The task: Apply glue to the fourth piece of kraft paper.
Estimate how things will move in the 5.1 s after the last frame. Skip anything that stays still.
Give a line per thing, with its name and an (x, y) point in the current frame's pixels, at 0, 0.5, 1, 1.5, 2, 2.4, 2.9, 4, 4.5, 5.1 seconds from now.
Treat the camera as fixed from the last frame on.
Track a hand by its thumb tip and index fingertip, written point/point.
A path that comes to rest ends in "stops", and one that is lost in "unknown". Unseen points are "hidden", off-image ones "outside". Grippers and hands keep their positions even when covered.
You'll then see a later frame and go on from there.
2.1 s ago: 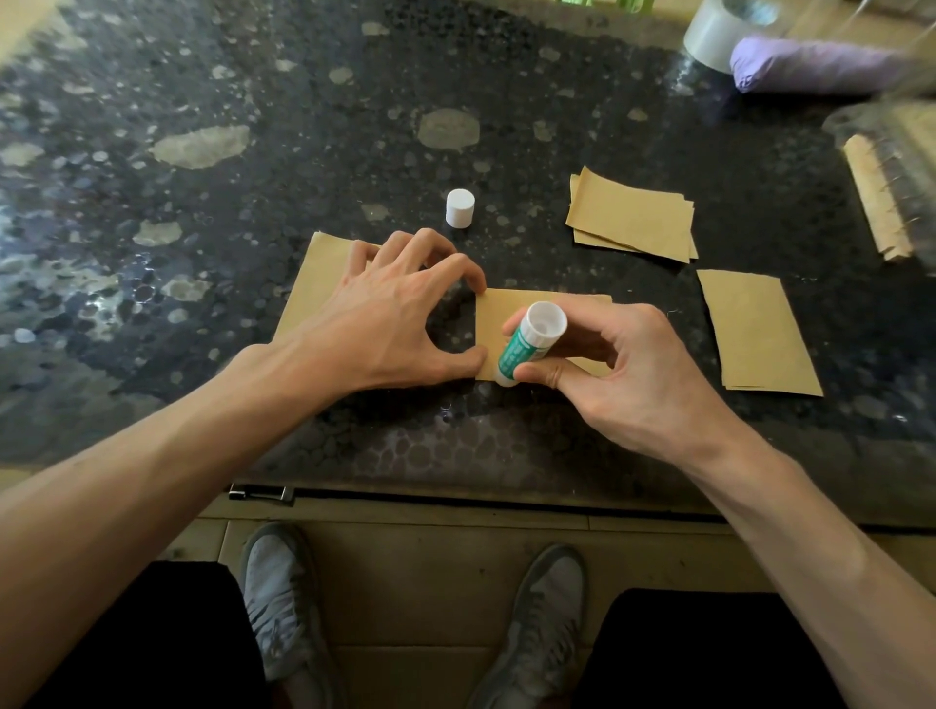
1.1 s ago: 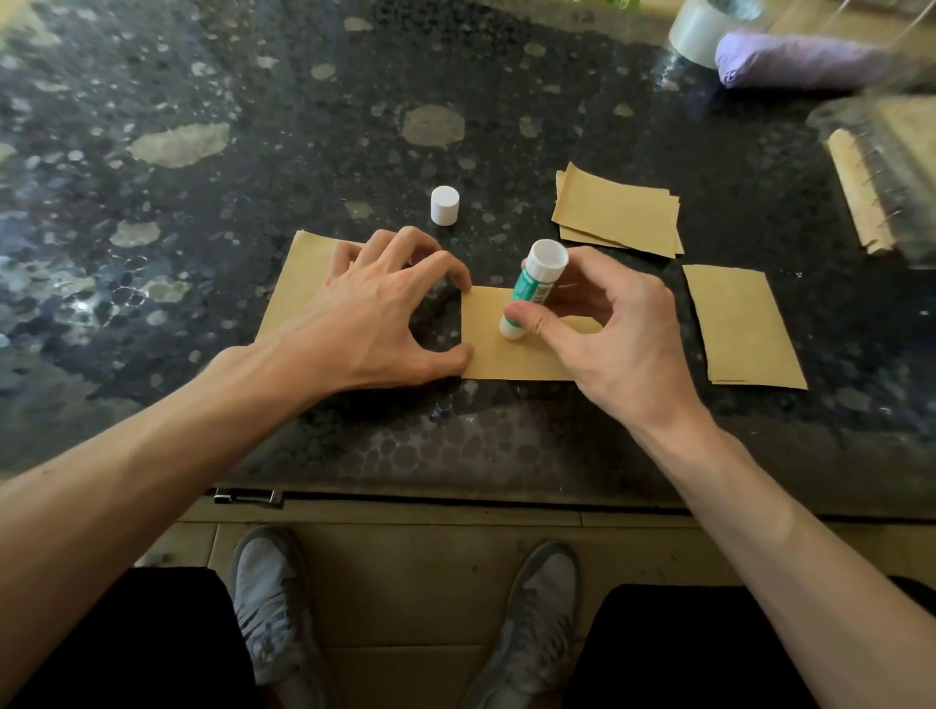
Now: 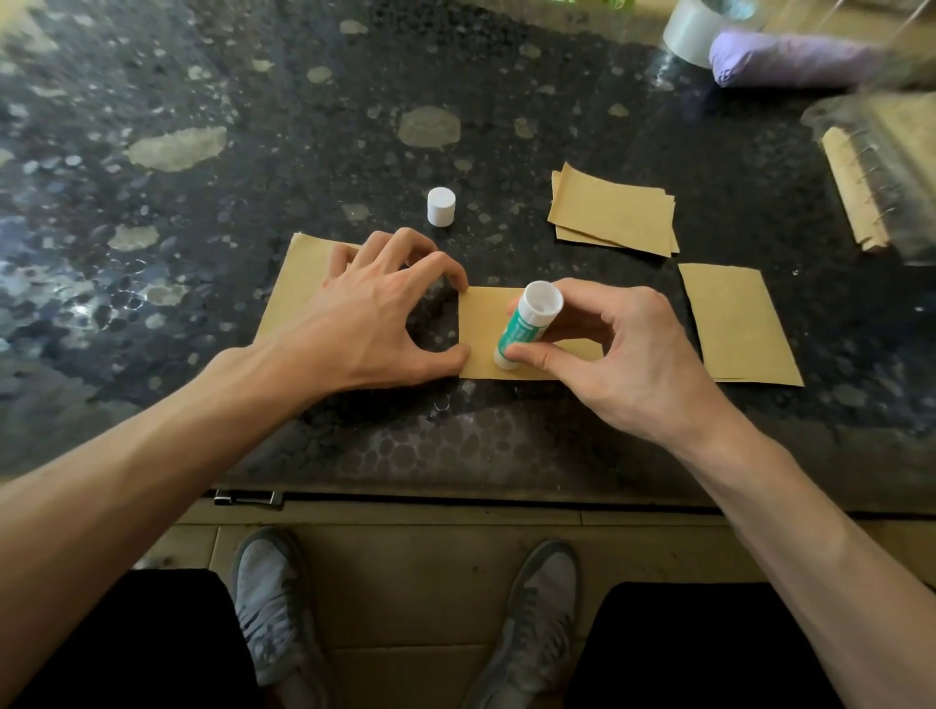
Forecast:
green and white glue stick: (525, 325) (526, 335) (562, 284) (540, 286) (544, 304) (544, 321) (547, 332) (568, 301) (571, 304) (640, 255)
left hand: (470, 353)/(464, 286) (471, 352)/(465, 286) (472, 351)/(466, 286) (470, 351)/(464, 285) (472, 352)/(465, 286) (470, 353)/(464, 286) (471, 352)/(466, 285) (467, 348)/(465, 294) (476, 359)/(478, 288) (474, 361)/(476, 303)
right hand: (512, 348)/(516, 296) (517, 356)/(510, 312) (548, 295)/(557, 255) (521, 299)/(533, 257) (522, 319)/(540, 282) (538, 340)/(527, 303) (534, 356)/(530, 316) (554, 316)/(557, 277) (566, 324)/(552, 282) (627, 258)/(637, 244)

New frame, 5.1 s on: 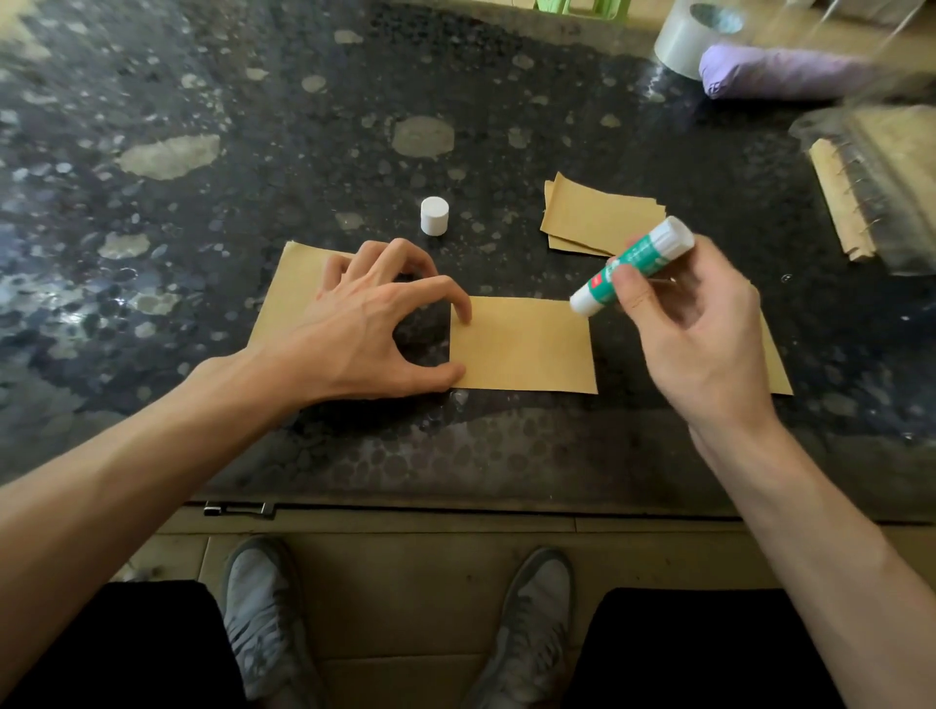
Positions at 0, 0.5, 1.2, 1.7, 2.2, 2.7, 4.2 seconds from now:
green and white glue stick: (630, 266) (540, 319) (549, 327) (567, 331) (586, 333) (599, 335) (535, 328)
right hand: (618, 269)/(628, 255) (508, 340)/(529, 301) (526, 344)/(549, 305) (544, 349)/(566, 310) (563, 353)/(582, 315) (579, 357)/(595, 318) (512, 343)/(526, 294)

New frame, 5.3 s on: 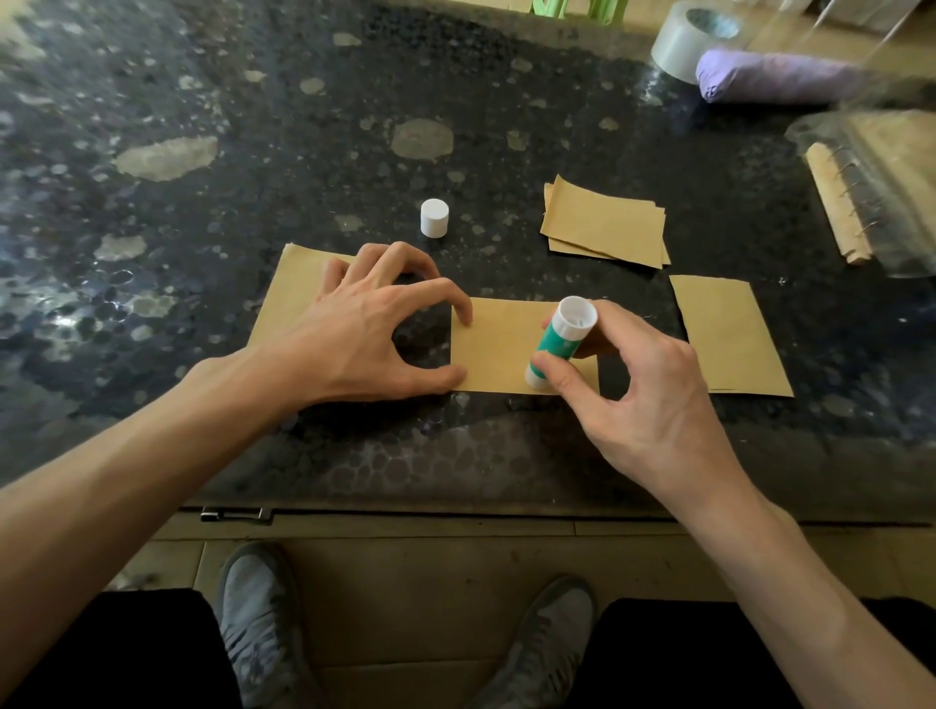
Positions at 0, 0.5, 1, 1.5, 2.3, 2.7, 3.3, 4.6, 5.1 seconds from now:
green and white glue stick: (557, 342) (577, 343) (600, 345) (616, 347) (550, 336) (553, 345) (561, 355) (585, 327) (478, 330)
right hand: (538, 359)/(556, 329) (558, 360)/(572, 327) (582, 362)/(596, 331) (598, 365)/(615, 332) (540, 354)/(545, 299) (538, 368)/(533, 319) (544, 376)/(550, 341) (569, 348)/(567, 306) (461, 353)/(470, 304)

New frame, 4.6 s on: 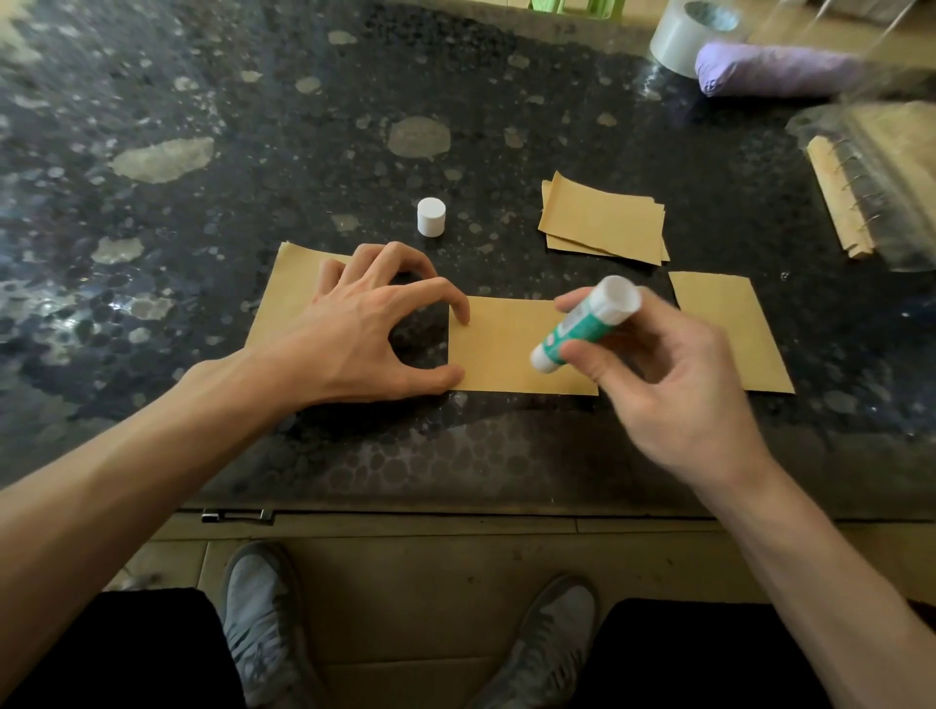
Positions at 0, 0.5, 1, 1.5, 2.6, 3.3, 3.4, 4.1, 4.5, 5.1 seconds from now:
green and white glue stick: (582, 326) (475, 329) (494, 337) (524, 354) (499, 310) (470, 297) (469, 292) (489, 243) (503, 261) (503, 271)
left hand: (464, 374)/(468, 314) (467, 369)/(463, 301) (464, 374)/(467, 306) (466, 375)/(469, 311) (463, 374)/(464, 311) (460, 376)/(449, 289) (461, 376)/(447, 288) (461, 377)/(439, 291) (462, 375)/(459, 301) (462, 376)/(459, 302)
right hand: (566, 347)/(565, 305) (458, 353)/(467, 304) (483, 365)/(483, 319) (512, 377)/(516, 338) (482, 326)/(490, 286) (467, 314)/(469, 279) (467, 307)/(467, 274) (486, 252)/(491, 222) (489, 262)/(499, 226) (503, 279)/(496, 247)

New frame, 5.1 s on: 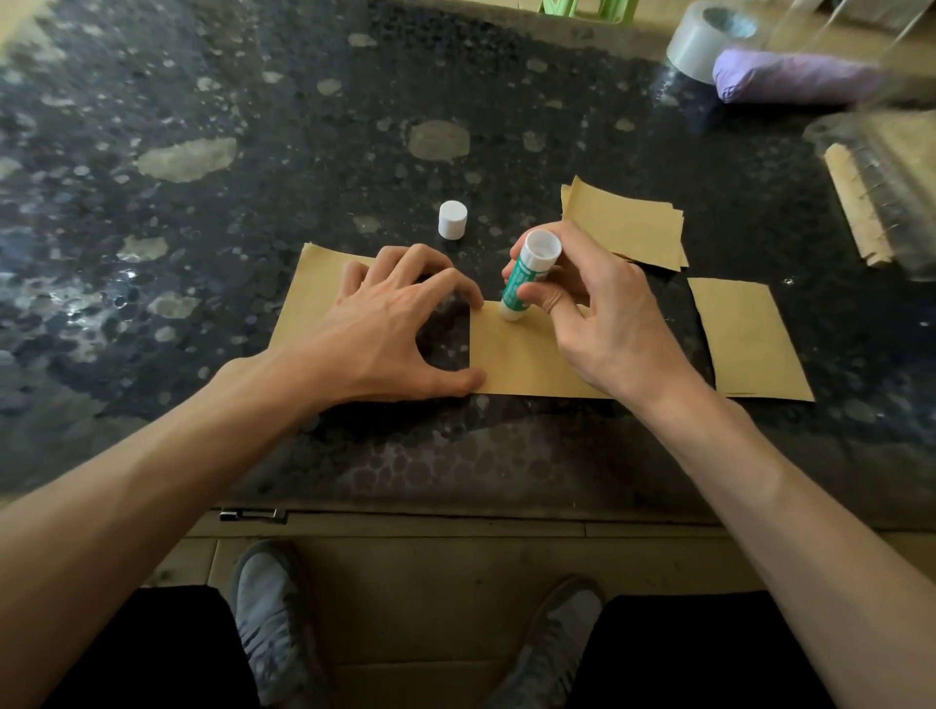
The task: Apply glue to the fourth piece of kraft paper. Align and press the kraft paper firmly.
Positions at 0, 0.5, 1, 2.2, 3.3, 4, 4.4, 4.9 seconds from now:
green and white glue stick: (526, 275) (566, 278) (603, 278) (672, 256) (510, 194) stops
kraft paper sheet: (315, 296) (315, 296) (315, 296) (315, 296) (315, 296) (315, 296) (332, 316) (392, 232)
left hand: (485, 379)/(480, 304) (484, 380)/(482, 305) (484, 380)/(481, 304) (491, 370)/(482, 306) (394, 223)/(389, 270) (310, 201)/(314, 187) (335, 281)/(307, 217) (353, 178)/(349, 178)
right hand: (526, 283)/(520, 251) (563, 287)/(560, 255) (601, 286)/(600, 256) (691, 248)/(686, 244) (494, 222)/(515, 199) (312, 388)/(353, 306) (319, 372)/(344, 320) (413, 273)/(446, 245)

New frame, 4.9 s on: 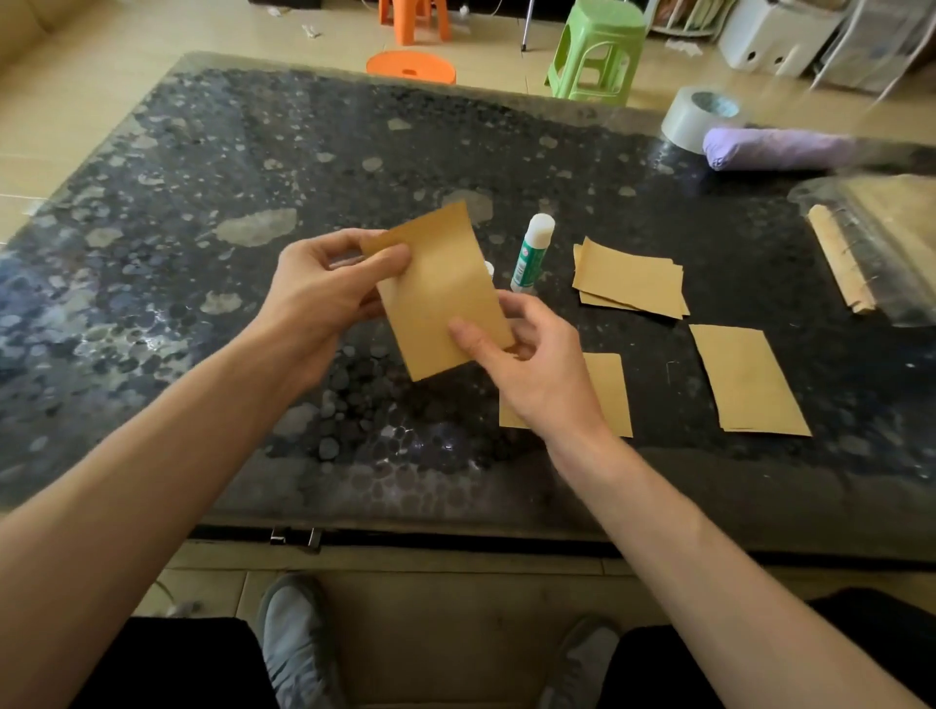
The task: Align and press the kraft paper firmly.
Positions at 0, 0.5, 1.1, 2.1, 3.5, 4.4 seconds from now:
kraft paper sheet: (437, 291) (588, 351) (571, 381) stops
left hand: (408, 249)/(403, 248) (495, 329)/(496, 329) (478, 343)/(493, 332) (522, 411)/(524, 330) (526, 419)/(525, 334) (518, 415)/(526, 343)
right hand: (455, 325)/(480, 300) (629, 329)/(638, 318) (610, 353)/(618, 348) (609, 355)/(621, 350) (604, 357)/(617, 350) (609, 371)/(624, 349)

